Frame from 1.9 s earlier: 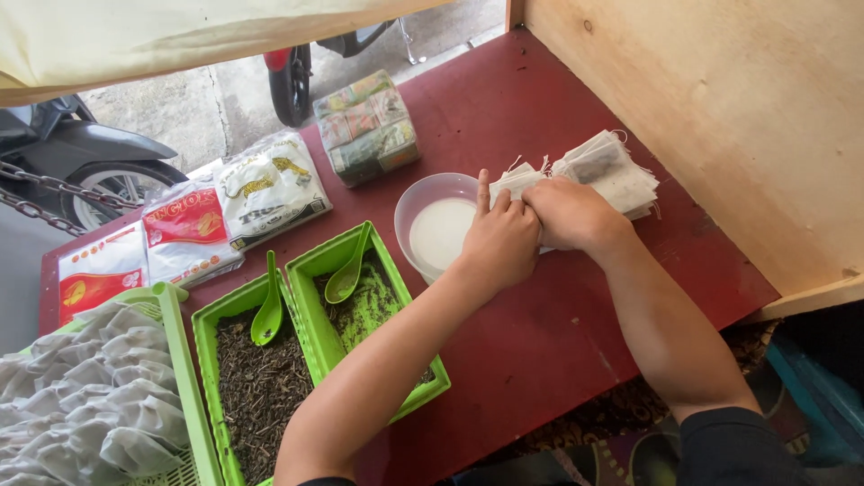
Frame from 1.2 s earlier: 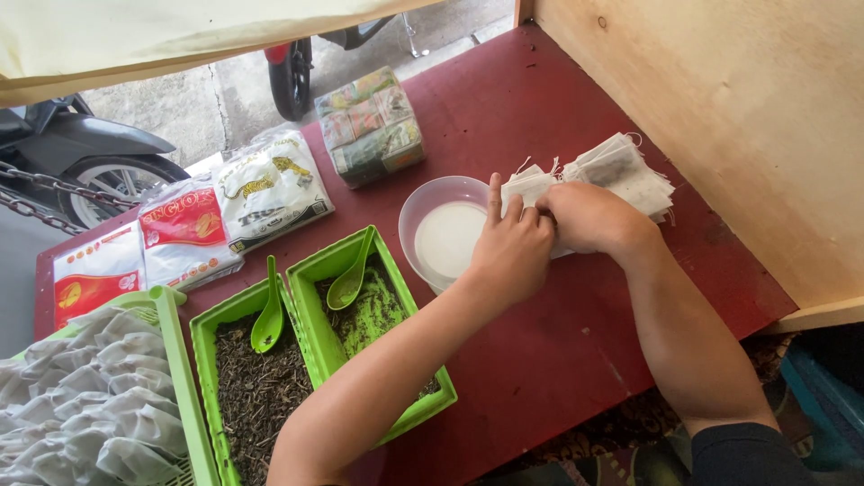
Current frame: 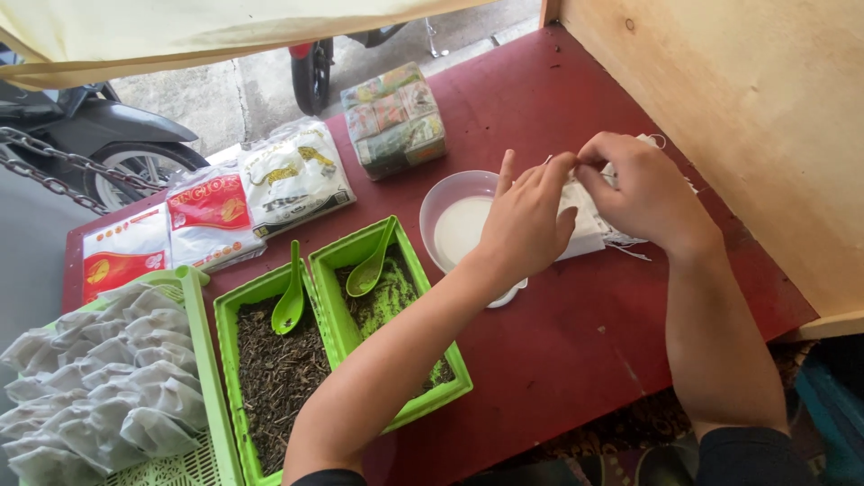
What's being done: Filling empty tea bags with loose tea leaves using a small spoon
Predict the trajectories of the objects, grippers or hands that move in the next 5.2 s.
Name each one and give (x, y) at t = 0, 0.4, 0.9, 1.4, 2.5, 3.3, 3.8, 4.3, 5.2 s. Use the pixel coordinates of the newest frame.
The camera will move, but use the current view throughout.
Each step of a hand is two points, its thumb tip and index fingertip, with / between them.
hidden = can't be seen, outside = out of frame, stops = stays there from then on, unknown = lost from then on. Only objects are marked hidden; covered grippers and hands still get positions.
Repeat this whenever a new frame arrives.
white tea bag: (578, 203) (485, 233) (310, 308) (281, 347) (303, 334) (304, 343) (302, 322) (301, 319) (311, 338)
left hand: (569, 216)/(572, 159) (475, 223)/(467, 207) (303, 306)/(278, 284) (285, 341)/(268, 314) (288, 321)/(299, 321) (286, 323)/(281, 350) (295, 321)/(284, 313) (297, 322)/(287, 308) (323, 332)/(303, 311)
right hand: (577, 172)/(578, 169) (494, 181)/(496, 172) (327, 302)/(268, 242) (298, 346)/(289, 332) (300, 318)/(290, 303) (308, 325)/(306, 311) (315, 305)/(316, 308) (320, 303)/(321, 308) (309, 311)/(325, 328)

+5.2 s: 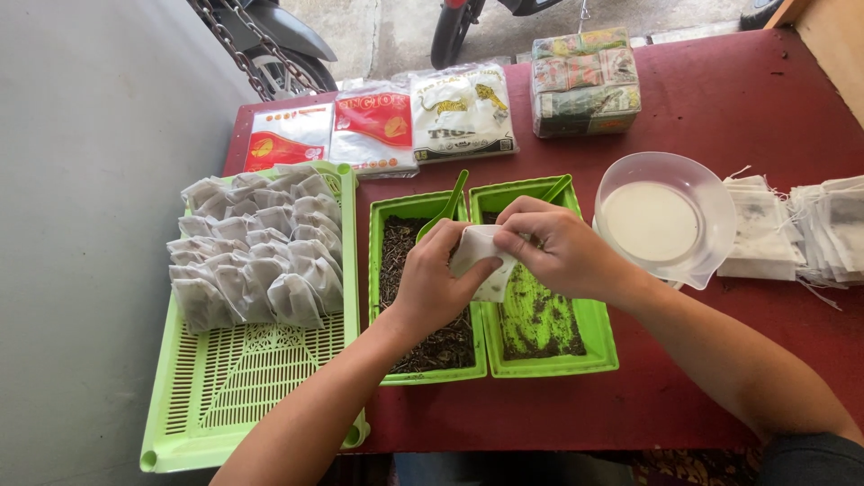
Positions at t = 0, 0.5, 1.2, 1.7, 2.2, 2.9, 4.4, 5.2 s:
white tea bag: (485, 261) (486, 254) (490, 242) (482, 261) (476, 264) (475, 262) (411, 212) (418, 206)
green plastic spoon: (447, 209) (447, 209) (447, 209) (447, 209) (447, 209) (447, 209) (440, 227) (435, 233)
left hand: (498, 258)/(481, 233) (475, 236)/(479, 242) (480, 245)/(476, 219) (497, 278)/(475, 233) (507, 278)/(485, 242) (500, 277)/(480, 239) (433, 212)/(409, 188) (440, 209)/(421, 183)
right hand: (496, 234)/(501, 256) (489, 268)/(495, 268) (497, 244)/(506, 252) (489, 302)/(479, 275) (493, 276)/(498, 271) (487, 289)/(474, 254) (454, 208)/(447, 175) (445, 219)/(448, 215)

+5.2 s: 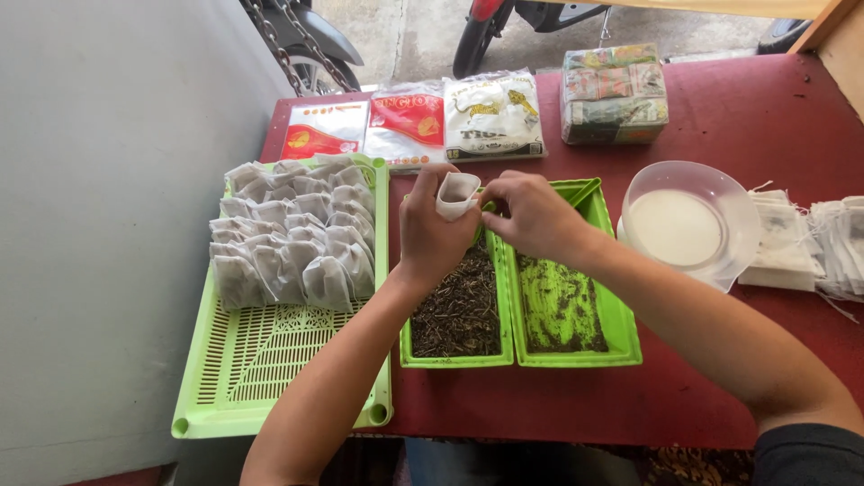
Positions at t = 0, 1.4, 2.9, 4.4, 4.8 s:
white tea bag: (456, 196) (416, 214) (401, 208) (426, 220) (425, 220)
green plastic spoon: (479, 216) (459, 227) (429, 207) (465, 214) (471, 216)
left hand: (477, 200)/(461, 174) (432, 211)/(421, 195) (419, 201)/(410, 190) (449, 217)/(441, 202) (448, 215)/(439, 202)
right hand: (478, 211)/(480, 209) (465, 224)/(459, 219) (448, 222)/(438, 212) (477, 223)/(475, 216) (472, 210)/(475, 216)

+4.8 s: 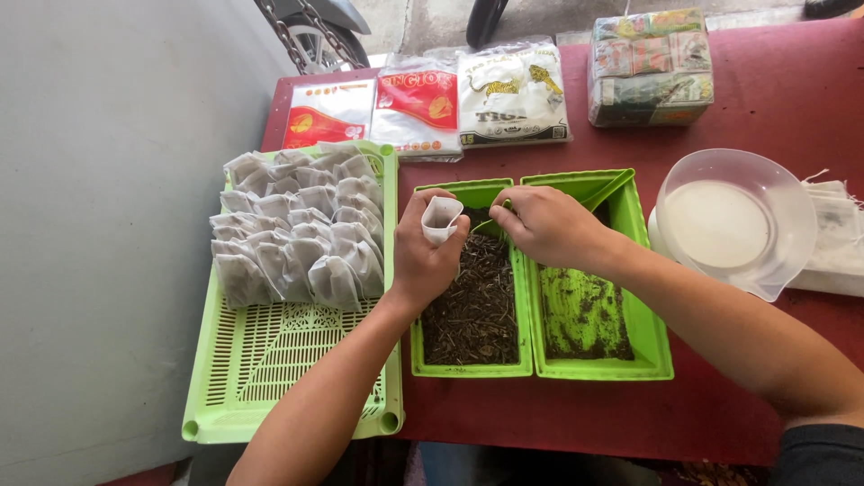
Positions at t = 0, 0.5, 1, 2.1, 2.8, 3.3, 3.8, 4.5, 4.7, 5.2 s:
white tea bag: (440, 220) (442, 221) (437, 220) (440, 219) (417, 211) (456, 233) (471, 247) (475, 246) (468, 244) (464, 244)
green plastic spoon: (491, 220) (499, 212) (499, 213) (494, 222) (491, 226) (511, 209) (511, 216) (496, 227) (489, 236) (483, 268)
left hand: (466, 215)/(456, 200) (462, 220)/(455, 201) (448, 219)/(442, 198) (451, 220)/(450, 203) (438, 207)/(436, 193) (471, 244)/(470, 223) (488, 255)/(475, 230) (496, 255)/(478, 231) (489, 253)/(475, 233) (487, 252)/(473, 236)
right hand: (491, 207)/(494, 212) (502, 188)/(504, 209) (512, 183)/(505, 203) (510, 184)/(502, 197) (509, 182)/(504, 197) (534, 162)/(521, 181) (542, 176)/(531, 194) (509, 216)/(500, 229) (486, 238)/(475, 225) (475, 269)/(461, 254)

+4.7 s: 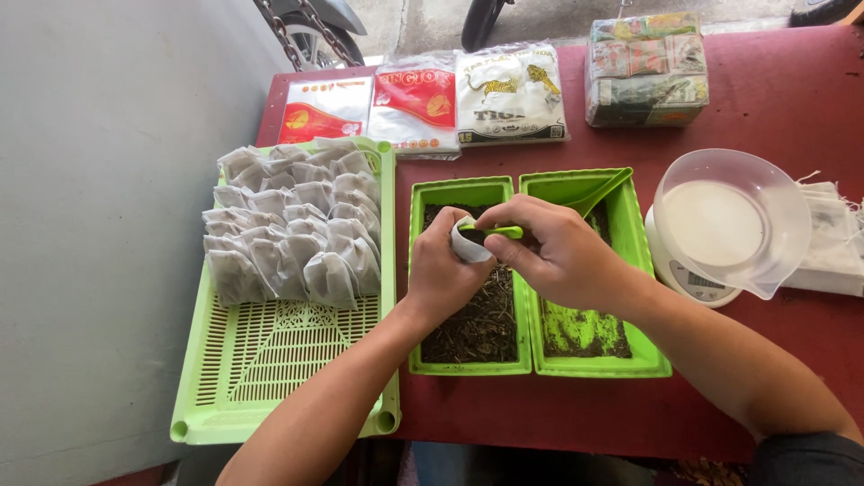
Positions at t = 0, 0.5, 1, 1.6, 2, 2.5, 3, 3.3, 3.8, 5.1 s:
white tea bag: (467, 242) (463, 242) (450, 234) (430, 219) (430, 218) (432, 218) (433, 219) (437, 222) stops
green plastic spoon: (490, 232) (484, 265) (475, 234) (498, 241) (489, 240) (474, 214) (469, 203) (465, 210) (479, 217) (494, 210)
left hand: (489, 250)/(474, 231) (486, 249)/(473, 233) (476, 240)/(470, 215) (457, 220)/(444, 205) (456, 218)/(443, 203) (455, 218)/(444, 202) (456, 220)/(444, 204) stops
right hand: (488, 234)/(477, 221) (476, 265)/(461, 250) (492, 252)/(475, 241) (516, 222)/(503, 228) (501, 222)/(492, 219) (482, 194)/(469, 201) (485, 207)/(480, 198) (490, 223)/(469, 220) (493, 232)/(485, 226) (497, 192)/(496, 205)

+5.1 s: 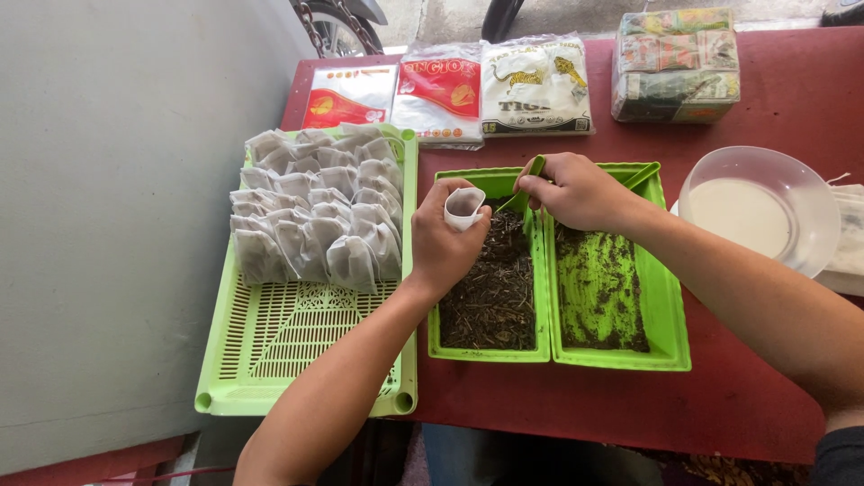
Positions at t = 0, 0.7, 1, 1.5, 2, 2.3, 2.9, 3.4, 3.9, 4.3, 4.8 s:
white tea bag: (464, 208) (454, 204) (454, 204) (453, 203) (446, 200) (447, 201) (446, 198) (450, 201) (466, 207) (474, 218) (476, 224)
green plastic spoon: (517, 198) (519, 196) (517, 202) (520, 206) (520, 206) (521, 204) (515, 207) (517, 212) (533, 193) (529, 179) (505, 190)
left hand: (484, 210)/(475, 193) (474, 200)/(468, 187) (473, 200)/(467, 187) (473, 199)/(468, 187) (468, 196)/(460, 182) (466, 196)/(460, 183) (468, 195)/(460, 180) (473, 199)/(463, 181) (488, 215)/(479, 191) (496, 225)/(488, 199) (497, 228)/(483, 193)
right hand: (522, 180)/(519, 194) (530, 170)/(524, 183) (527, 173)/(522, 186) (532, 177)/(532, 194) (534, 177)/(531, 192) (537, 174)/(535, 191) (531, 173)/(525, 184) (531, 176)/(527, 186) (556, 157)/(544, 169) (556, 141)/(545, 153) (529, 151)/(515, 168)

